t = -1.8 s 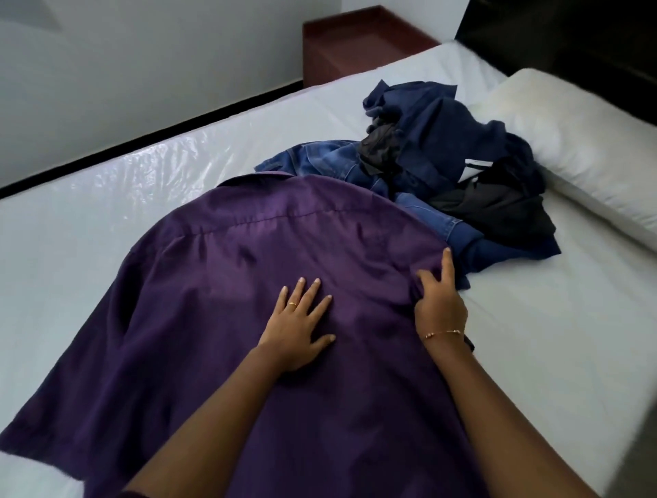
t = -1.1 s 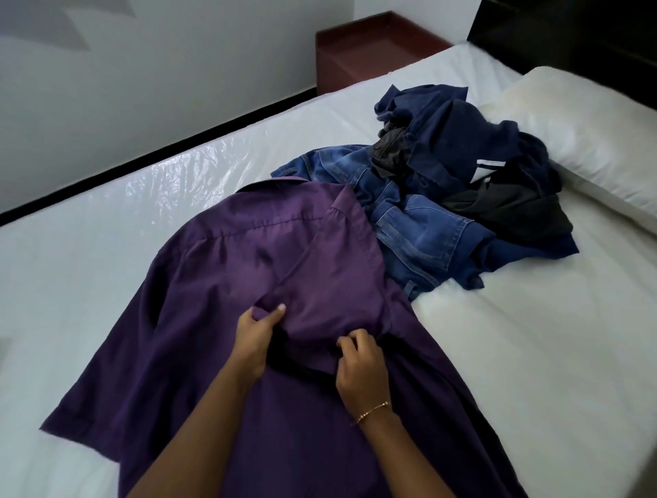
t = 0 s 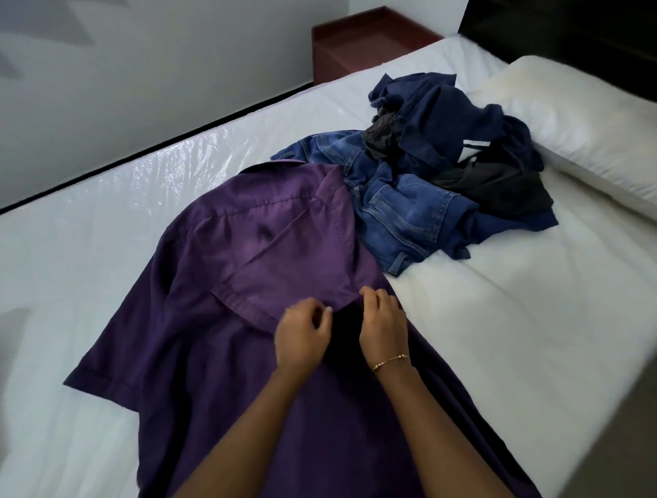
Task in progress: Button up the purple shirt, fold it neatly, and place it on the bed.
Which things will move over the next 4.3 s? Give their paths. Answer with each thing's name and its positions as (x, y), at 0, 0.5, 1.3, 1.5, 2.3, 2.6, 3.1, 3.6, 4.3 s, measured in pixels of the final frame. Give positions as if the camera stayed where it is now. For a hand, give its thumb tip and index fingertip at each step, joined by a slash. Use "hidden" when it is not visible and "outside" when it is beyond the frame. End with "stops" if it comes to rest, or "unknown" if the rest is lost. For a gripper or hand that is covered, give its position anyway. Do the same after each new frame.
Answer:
purple shirt: (287, 344) (299, 357) (297, 414) (293, 405) (270, 428) (265, 438) (270, 447) (272, 414) (274, 353)
left hand: (332, 306)/(326, 317) (359, 293)/(373, 296) (395, 362)/(390, 363) (408, 380)/(399, 380) (330, 385)/(335, 402) (330, 417)/(317, 403) (338, 473)/(325, 466) (293, 390)/(294, 404) (205, 281)/(193, 282)
right hand: (373, 324)/(370, 298) (464, 389)/(458, 364) outside outside outside outside outside (337, 445)/(342, 451) (313, 303)/(327, 321)

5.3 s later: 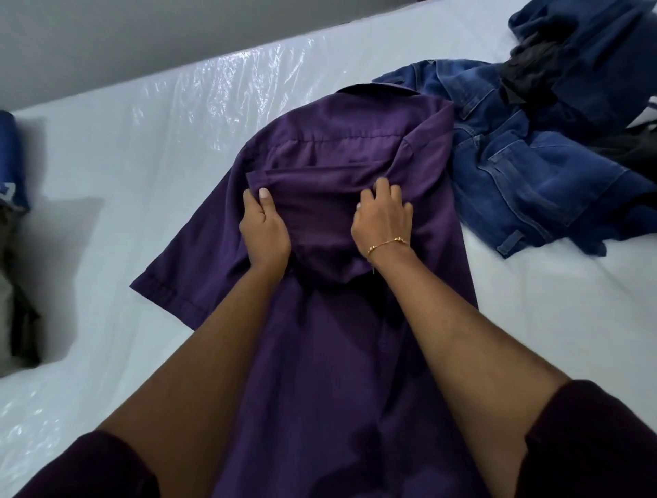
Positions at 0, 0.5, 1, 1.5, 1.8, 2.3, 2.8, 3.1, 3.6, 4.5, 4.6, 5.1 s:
purple shirt: (334, 293) (332, 290) (330, 293) (349, 294) (353, 301) (358, 301) (360, 306) (363, 301) (361, 307) (356, 407) (356, 424) (376, 440)
left hand: (258, 187)/(264, 186) (233, 192)/(225, 192) (165, 175)/(160, 190) (342, 200)/(358, 187) (294, 262)/(293, 234) (348, 293)/(364, 272) (335, 291)/(352, 262) (352, 291)/(376, 261) (378, 316)/(368, 279) (191, 432)/(190, 440) (210, 446)/(210, 451) outside
right hand: (364, 202)/(368, 192) (290, 212)/(300, 180) (277, 241)/(284, 208) (408, 187)/(375, 203) (340, 224)/(362, 209) (409, 215)/(399, 219) (445, 253)/(446, 231) (435, 232)/(448, 232) (451, 243)/(470, 231) (200, 402)/(204, 417) (212, 406)/(214, 423) (262, 467)/(267, 469)

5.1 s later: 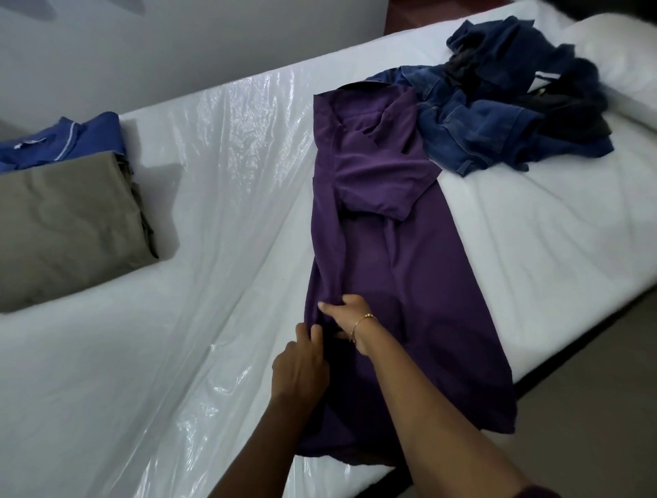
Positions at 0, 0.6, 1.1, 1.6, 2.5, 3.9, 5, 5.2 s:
purple shirt: (395, 267) (394, 257) (405, 272) (412, 271) (399, 257) (395, 259) (409, 283) (419, 278)
left hand: (322, 341)/(315, 331) (366, 384)/(353, 375) (377, 406)/(366, 414) (387, 407)/(380, 411) (356, 283)/(338, 270) (391, 322)/(372, 299) (376, 458)/(381, 425) (392, 352)/(379, 374)
right hand: (322, 300)/(325, 306) (354, 320)/(359, 324) (350, 351)/(358, 369) (401, 361)/(408, 351) (362, 234)/(351, 239) (377, 281)/(379, 262) (481, 388)/(478, 353) (495, 346)/(476, 337)

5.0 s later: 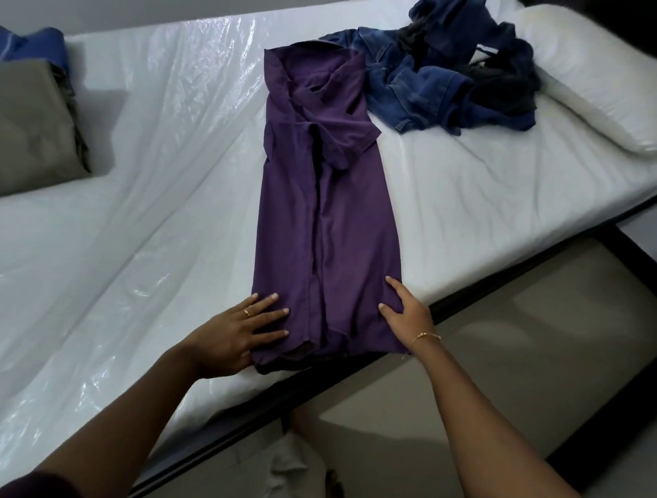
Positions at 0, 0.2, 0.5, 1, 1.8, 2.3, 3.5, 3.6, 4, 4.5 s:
purple shirt: (323, 205) (327, 194) (323, 163) (325, 157) (324, 156) (323, 155) (320, 139) stops
left hand: (273, 348)/(286, 328) (295, 255)/(289, 283) (271, 195)/(263, 200) (282, 179)/(285, 184) (260, 189)/(263, 188) (264, 240)/(285, 199) (253, 160)/(254, 163) (251, 162)/(255, 164) (257, 162)/(266, 147) (269, 177)/(287, 166)
right hand: (379, 303)/(383, 276) (386, 257)/(372, 251) (397, 209)/(392, 211) (319, 242)/(309, 207) (389, 198)/(376, 195) (388, 208)/(366, 190) (388, 165)/(390, 166) (387, 163)/(389, 164) (383, 172)/(381, 156) (374, 181)/(364, 162)

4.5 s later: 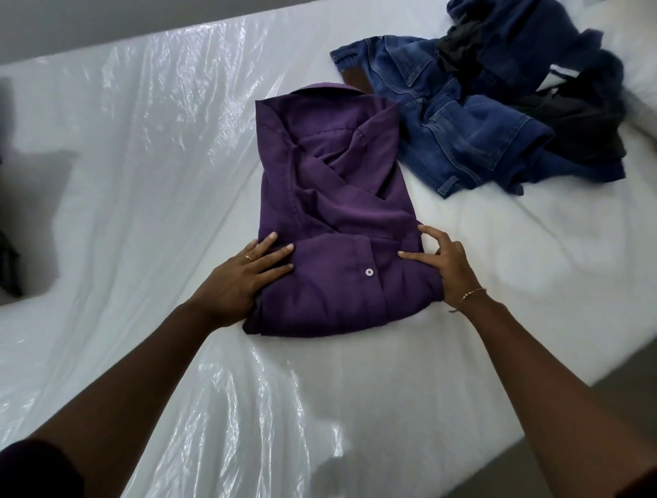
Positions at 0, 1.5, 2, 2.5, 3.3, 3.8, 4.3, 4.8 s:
purple shirt: (339, 221) (353, 169) (339, 179) (347, 192) (220, 289) (244, 293) (173, 414) outside
left hand: (271, 285)/(295, 262) (241, 150)/(255, 167) (247, 152)/(246, 172) (267, 178)/(283, 183) (216, 223)/(225, 211) (182, 252)/(179, 262) (108, 328)/(127, 346) outside
right hand: (410, 270)/(398, 247) (407, 139)/(411, 127) (383, 158)/(394, 143) (262, 204)/(302, 171) (354, 235)/(351, 251) (328, 248)/(350, 238) (292, 334)/(289, 324) (90, 402)/(96, 379)

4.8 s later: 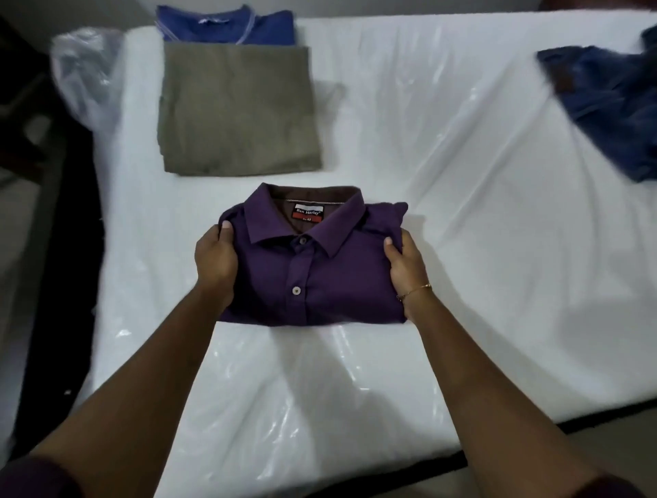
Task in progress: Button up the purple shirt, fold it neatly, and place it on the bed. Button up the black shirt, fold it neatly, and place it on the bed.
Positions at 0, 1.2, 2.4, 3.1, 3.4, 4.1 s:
purple shirt: (311, 262) (185, 220) (104, 255) hidden hidden hidden
left hand: (222, 223)/(236, 242) (208, 232)/(183, 205) unknown
right hand: (384, 236)/(378, 227) (252, 218)/(272, 202) unknown

